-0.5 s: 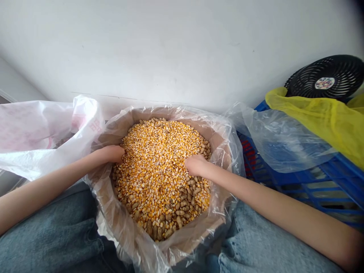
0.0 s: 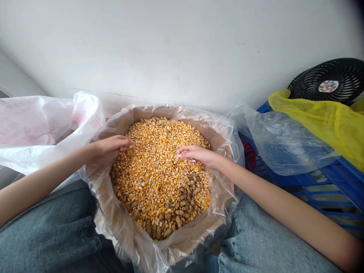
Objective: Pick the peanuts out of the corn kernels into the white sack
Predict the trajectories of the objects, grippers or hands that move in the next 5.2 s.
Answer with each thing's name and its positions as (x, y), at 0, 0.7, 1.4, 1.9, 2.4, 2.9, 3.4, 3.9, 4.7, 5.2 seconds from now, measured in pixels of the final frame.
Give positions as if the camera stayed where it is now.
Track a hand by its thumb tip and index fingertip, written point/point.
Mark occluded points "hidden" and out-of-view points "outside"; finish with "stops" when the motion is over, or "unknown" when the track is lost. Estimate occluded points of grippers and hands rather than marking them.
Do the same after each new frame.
handful of peanuts: (123, 147) (120, 134) (122, 137) (120, 137) (122, 144) (124, 152) (125, 158) (130, 138) hidden hidden
handful of peanuts: hidden (192, 150) (193, 145) hidden hidden hidden (190, 161) (183, 155) hidden hidden
left hand: (133, 144)/(129, 148) (126, 129)/(124, 132) (127, 132)/(124, 134) (124, 128)/(126, 130) (133, 150)/(130, 154) (120, 170)/(121, 167) (132, 163)/(127, 163) (130, 135)/(141, 137) (135, 162)/(134, 164) unknown
right hand: (179, 157)/(178, 158) (185, 141)/(184, 142) (189, 137)/(190, 143) (181, 174)/(190, 173) (189, 178)/(189, 176) (184, 172)/(192, 175) (179, 159)/(180, 161) (182, 151)/(178, 152) (191, 184)/(190, 181) (191, 182)/(190, 181)

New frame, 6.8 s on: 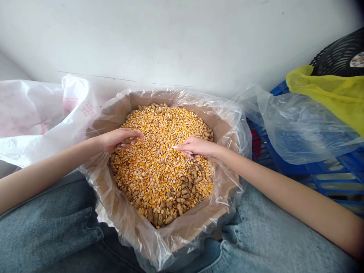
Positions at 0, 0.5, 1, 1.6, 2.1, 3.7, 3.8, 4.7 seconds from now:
handful of peanuts: (129, 140) hidden hidden (175, 179) (175, 182) (78, 85) hidden hidden
handful of peanuts: (193, 155) hidden hidden (205, 151) (199, 158) hidden hidden hidden
left hand: (142, 135)/(143, 141) (177, 177)/(176, 173) (185, 183)/(182, 181) (187, 176)/(184, 178) (186, 179)/(185, 183) (89, 87)/(87, 93) (63, 94)/(55, 100) unknown
right hand: (175, 149)/(189, 155) (194, 163)/(192, 160) (193, 161)/(190, 161) (189, 147)/(196, 150) (184, 152)/(191, 158) (186, 172)/(188, 173) (185, 171)/(187, 172) (84, 98)/(86, 89)

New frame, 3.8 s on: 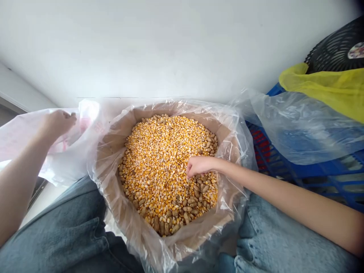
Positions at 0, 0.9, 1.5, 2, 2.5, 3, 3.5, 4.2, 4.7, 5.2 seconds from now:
handful of peanuts: hidden hidden hidden hidden (161, 182) (165, 191) (169, 202) hidden hidden hidden
right hand: (188, 178)/(191, 179) (95, 120)/(96, 112) (188, 201)/(186, 196) (174, 215)/(175, 209) (175, 200)/(175, 201) (177, 207)/(177, 202) (179, 201)/(180, 205) (175, 210)/(180, 211) (172, 224)/(174, 219) (167, 216)/(176, 217)

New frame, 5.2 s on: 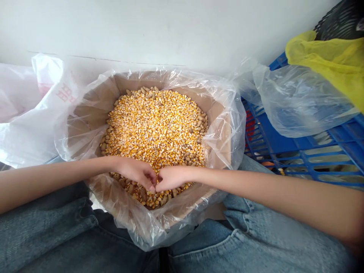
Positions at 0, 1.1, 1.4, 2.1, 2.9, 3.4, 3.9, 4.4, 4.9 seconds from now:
handful of peanuts: hidden (143, 154) hidden hidden (147, 164) (151, 165) (154, 166) (151, 168) hidden
handful of peanuts: hidden (180, 150) (174, 159) (173, 153) (172, 146) (172, 157) (174, 154) (176, 156) (177, 154)
left hand: (154, 192)/(152, 194) (157, 144)/(156, 152) (151, 187)/(152, 187) (147, 198)/(146, 196) (163, 159)/(163, 165) (156, 175)/(158, 174) (163, 164)/(157, 174) (166, 166)/(161, 176) (166, 182)/(169, 185)
right hand: (155, 192)/(163, 191) (164, 138)/(173, 153) (158, 154)/(169, 164) (163, 170)/(164, 169) (163, 140)/(165, 146) (155, 150)/(168, 157) (157, 146)/(170, 153) (161, 153)/(172, 159) (177, 179)/(177, 177)

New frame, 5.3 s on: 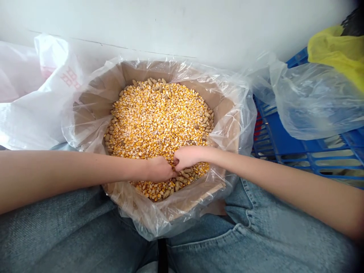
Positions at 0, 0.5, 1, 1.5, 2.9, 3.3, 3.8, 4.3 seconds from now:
handful of peanuts: hidden hidden (161, 163) (160, 162) hidden (171, 157) (160, 167) hidden
left hand: (169, 176)/(170, 177) (174, 179)/(170, 178) (175, 164)/(172, 171) (174, 160)/(169, 168) (180, 179)/(179, 178) (182, 153)/(178, 158) (172, 171)/(169, 175) (137, 180)/(141, 182)
right hand: (177, 172)/(182, 169) (171, 142)/(176, 147) (170, 146)/(181, 151) (180, 168)/(186, 169) (177, 154)/(171, 155) (178, 132)/(173, 140) (174, 137)/(174, 142) (168, 187)/(163, 183)

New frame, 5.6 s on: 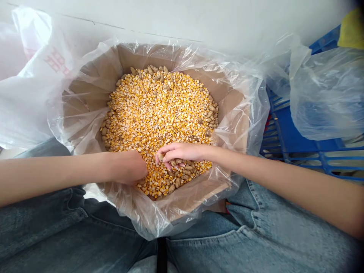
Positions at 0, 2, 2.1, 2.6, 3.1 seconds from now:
left hand: (138, 176)/(136, 179) (148, 139)/(145, 139) (149, 134)/(147, 133) (165, 147)/(175, 135) (163, 176)/(182, 163)
right hand: (165, 161)/(158, 165) (67, 61)/(76, 74) (133, 104)/(134, 109) (177, 158)/(176, 159) (166, 191)/(157, 197)

